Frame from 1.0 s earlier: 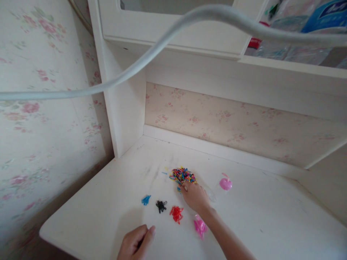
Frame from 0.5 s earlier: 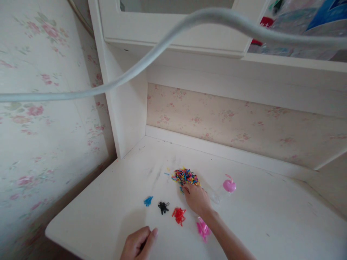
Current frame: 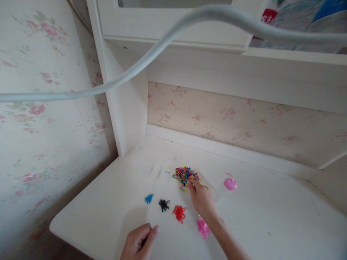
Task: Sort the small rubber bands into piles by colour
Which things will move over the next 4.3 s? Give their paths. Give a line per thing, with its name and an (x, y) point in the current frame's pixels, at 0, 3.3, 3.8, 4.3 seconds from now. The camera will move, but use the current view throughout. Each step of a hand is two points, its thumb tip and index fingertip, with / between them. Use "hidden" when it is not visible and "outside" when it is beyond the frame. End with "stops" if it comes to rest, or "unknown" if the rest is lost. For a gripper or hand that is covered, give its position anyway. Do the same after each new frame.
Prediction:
left hand: (157, 225)/(145, 246) (154, 208)/(151, 209) stops

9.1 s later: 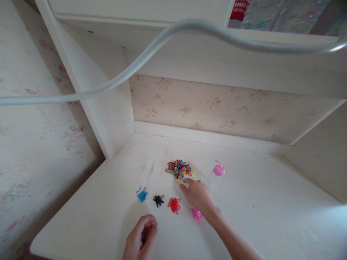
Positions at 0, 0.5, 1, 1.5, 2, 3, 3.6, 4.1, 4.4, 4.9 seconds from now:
yellow rubber band: (193, 176) (193, 176) (193, 176) (193, 176) (193, 176) (193, 176) (193, 176) (192, 175) (200, 183) (220, 215)
right hand: (183, 184)/(183, 183) (187, 182)/(186, 189) (221, 203)/(216, 200) (239, 217)/(232, 214) (242, 227)/(233, 224) (242, 227)/(233, 224) (214, 203)/(209, 204) (195, 180)/(195, 184) (207, 187)/(204, 189) (224, 220)/(220, 220)

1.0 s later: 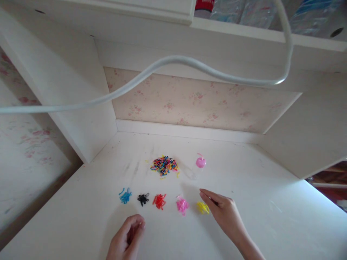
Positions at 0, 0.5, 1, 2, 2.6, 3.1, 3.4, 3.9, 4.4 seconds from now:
yellow rubber band: (178, 174) (178, 174) (178, 174) (178, 174) (178, 174) (178, 171) (185, 177) (204, 205) hidden
left hand: (144, 224)/(143, 224) (156, 195)/(157, 196) (162, 177)/(162, 180) (175, 200)/(177, 201) (145, 217)/(141, 230) (142, 218)/(139, 233) (144, 219)/(140, 234) (146, 218)/(139, 234) (148, 218)/(141, 233)
right hand: (203, 194)/(199, 192) (219, 205)/(214, 203) (222, 213)/(215, 212) (222, 213)/(215, 212) (196, 195)/(193, 196) (180, 175)/(180, 179) (191, 181)/(189, 183) (207, 210)/(204, 209) (206, 211)/(203, 210)

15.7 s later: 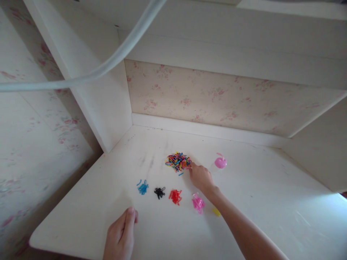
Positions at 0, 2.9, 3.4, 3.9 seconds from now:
blue rubber band: (181, 173) (175, 176) (140, 190) hidden
left hand: (134, 210)/(135, 227) (172, 179)/(172, 180) (139, 198)/(141, 195) (131, 215)/(132, 210)

